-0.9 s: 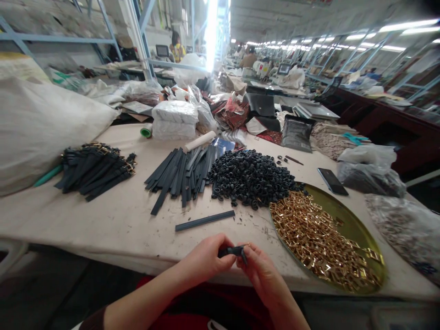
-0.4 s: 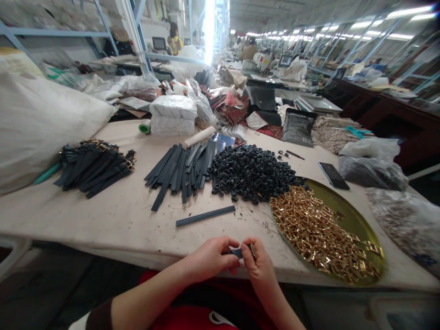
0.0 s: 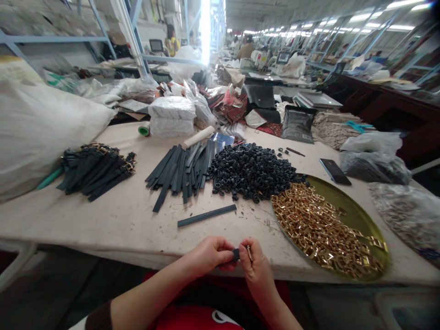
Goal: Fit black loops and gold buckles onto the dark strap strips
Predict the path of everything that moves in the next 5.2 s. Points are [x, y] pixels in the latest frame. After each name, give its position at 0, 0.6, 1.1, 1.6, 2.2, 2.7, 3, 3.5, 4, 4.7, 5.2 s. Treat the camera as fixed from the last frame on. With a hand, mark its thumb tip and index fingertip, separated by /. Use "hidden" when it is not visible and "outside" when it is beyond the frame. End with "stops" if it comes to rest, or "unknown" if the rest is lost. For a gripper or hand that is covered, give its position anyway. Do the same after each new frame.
dark strap with gold buckle: [235, 255] [238, 269] [242, 270] [246, 273] [239, 240] [232, 230] stops
dark strap strip: [207, 215] [207, 215] [207, 215] [207, 215] [207, 215] [221, 212] [215, 246] [221, 249] [217, 216] [234, 272] [226, 275]
small black loop: hidden hidden hidden hidden hidden hidden hidden [249, 223] [246, 245] [259, 245] [259, 241]
left hand: [237, 257]/[239, 263] [239, 274]/[243, 279] [241, 271]/[244, 265] [245, 272]/[242, 266] [235, 237]/[231, 242] [219, 218]/[218, 216] [227, 230]/[226, 218] [233, 238]/[239, 227] [216, 206]/[213, 195] [241, 255]/[248, 258] [246, 254]/[258, 259]
right hand: [241, 247]/[240, 249] [243, 262]/[242, 265] [245, 264]/[244, 269] [246, 269]/[244, 274] [242, 235]/[240, 235] [259, 203]/[260, 198] [254, 196]/[253, 190] [253, 220]/[251, 223] [248, 241]/[243, 234] [260, 237]/[256, 236] [263, 237]/[259, 235]

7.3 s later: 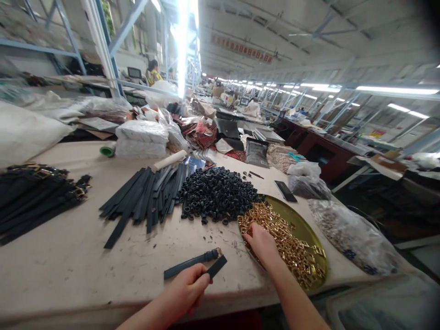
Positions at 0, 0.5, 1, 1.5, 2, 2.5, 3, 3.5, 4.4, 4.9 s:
dark strap strip: [212, 270] [211, 260] [207, 267] [199, 276] [198, 283] [208, 278] [205, 280] [198, 258] [201, 269] [200, 278]
gold buckle: hidden [236, 243] [218, 251] [208, 266] [207, 273] [203, 279] hidden hidden hidden [200, 275]
small black loop: hidden hidden hidden hidden hidden hidden hidden hidden [210, 263] [207, 279]
left hand: [211, 276]/[211, 284] [212, 263]/[212, 274] [206, 269]/[204, 280] [207, 274]/[206, 285] [207, 285]/[205, 292] [208, 279]/[205, 293] [211, 285]/[199, 296] [200, 261]/[200, 266] [209, 272]/[210, 280] [203, 279]/[205, 267]
right hand: [246, 234]/[249, 233] [239, 238]/[235, 240] [224, 249]/[219, 252] [212, 266]/[211, 263] [212, 272]/[213, 276] [214, 271]/[210, 281] [207, 281]/[208, 284] [224, 222]/[222, 223] [210, 265]/[211, 262] [213, 270]/[207, 271]

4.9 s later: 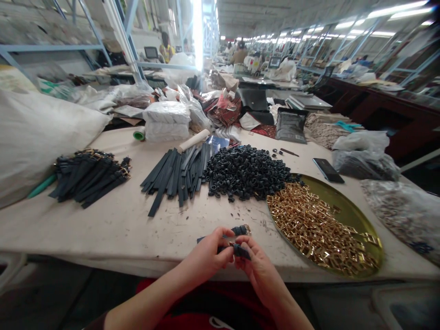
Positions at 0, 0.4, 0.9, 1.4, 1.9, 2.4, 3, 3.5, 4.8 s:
dark strap strip: [230, 247] [227, 250] [232, 262] [234, 265] [227, 225] [210, 230] [212, 228] stops
dark strap strip: hidden hidden hidden hidden hidden hidden [225, 228] [196, 250] [233, 249]
gold buckle: [230, 245] [238, 251] [252, 263] [251, 265] hidden hidden hidden hidden [238, 222]
small black loop: [237, 249] [237, 260] [235, 262] [235, 265] hidden hidden hidden hidden hidden
left hand: [234, 249]/[234, 239] [233, 253]/[228, 252] [233, 263]/[237, 262] [234, 269]/[235, 256] [226, 230]/[226, 223] [192, 187]/[193, 188] [229, 235]/[229, 220] [213, 232]/[217, 229] [228, 251]/[225, 262]
right hand: [244, 242]/[237, 243] [239, 251]/[238, 258] [238, 258]/[238, 261] [241, 259]/[234, 257] [236, 224]/[232, 223] [233, 225]/[230, 220] [227, 232]/[223, 221] [229, 199]/[229, 202] [246, 245]/[243, 243]

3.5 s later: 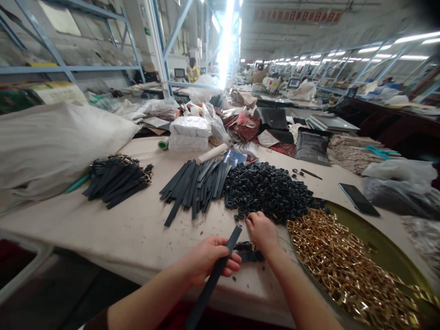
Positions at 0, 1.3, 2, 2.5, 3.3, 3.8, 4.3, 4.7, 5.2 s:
dark strap strip: [216, 273] [255, 279] [259, 267] [257, 254] [250, 255] [250, 256] [253, 273] [259, 273] [260, 281]
small black loop: hidden [269, 281] [268, 260] hidden hidden hidden hidden hidden hidden
gold buckle: hidden hidden hidden [310, 245] [265, 264] [268, 260] [265, 266] [255, 273] [255, 276]
left hand: [235, 256]/[238, 252] [250, 280]/[245, 293] [265, 274]/[264, 257] [257, 257]/[256, 263] [262, 262]/[255, 268] [253, 261]/[251, 275] [259, 278]/[258, 290] [261, 279]/[255, 286] [257, 281]/[251, 294]
right hand: [248, 218]/[248, 221] [271, 277]/[267, 274] [278, 260]/[271, 259] [309, 242]/[306, 248] [265, 269]/[254, 256] [274, 263]/[271, 256] [268, 269]/[266, 266] [269, 272]/[260, 278] [262, 283]/[265, 284]

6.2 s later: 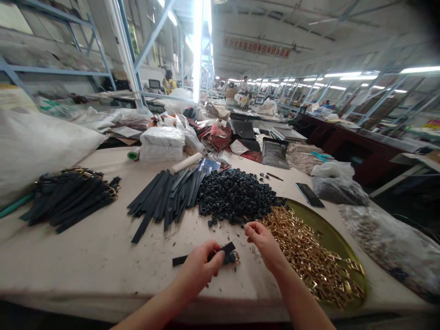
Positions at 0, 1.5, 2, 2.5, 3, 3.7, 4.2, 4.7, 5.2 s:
dark strap strip: [220, 252] [222, 264] [218, 266] [219, 268] [214, 279] [218, 285] [221, 298] [224, 303] [220, 267]
small black loop: [245, 226] [229, 269] [223, 271] [223, 270] [223, 288] [218, 286] [223, 298] hidden hidden
left hand: [224, 253]/[223, 260] [227, 279]/[224, 288] [214, 278]/[212, 289] [214, 279]/[221, 265] [220, 282]/[215, 278] [222, 291]/[221, 286] [222, 303]/[224, 296] [220, 306]/[223, 293] [221, 280]/[225, 268]
right hand: [246, 226]/[245, 230] [235, 267]/[232, 256] [227, 271]/[230, 273] [227, 267]/[226, 265] [224, 280]/[216, 283] [223, 278]/[227, 281] [226, 297]/[227, 303] [231, 298]/[224, 297] [226, 272]/[222, 270]

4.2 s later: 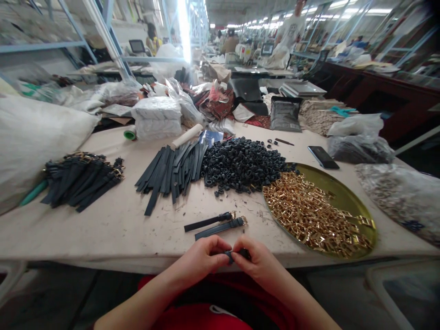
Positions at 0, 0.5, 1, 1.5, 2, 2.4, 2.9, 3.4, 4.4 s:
dark strap strip: [229, 256] [232, 259] [226, 231] [205, 219] stops
dark strap strip: hidden hidden hidden hidden [219, 242] [209, 242] [223, 218] [229, 227] [230, 228]
small black loop: hidden hidden hidden hidden hidden hidden [247, 205] [252, 216] [237, 223]
left hand: [230, 260]/[232, 254] [228, 262]/[230, 251] [228, 241]/[231, 231] [183, 187]/[183, 188] [223, 249]/[220, 248] [218, 226]/[220, 223] [225, 223]/[229, 232] [227, 232]/[232, 239] [231, 231]/[232, 241]
right hand: [233, 255]/[235, 259] [238, 255]/[232, 254] [233, 234]/[228, 233] [223, 219]/[223, 206] [221, 216]/[221, 220] [240, 191]/[238, 192] [246, 206]/[248, 203] [255, 211]/[252, 216] [241, 224]/[242, 227]

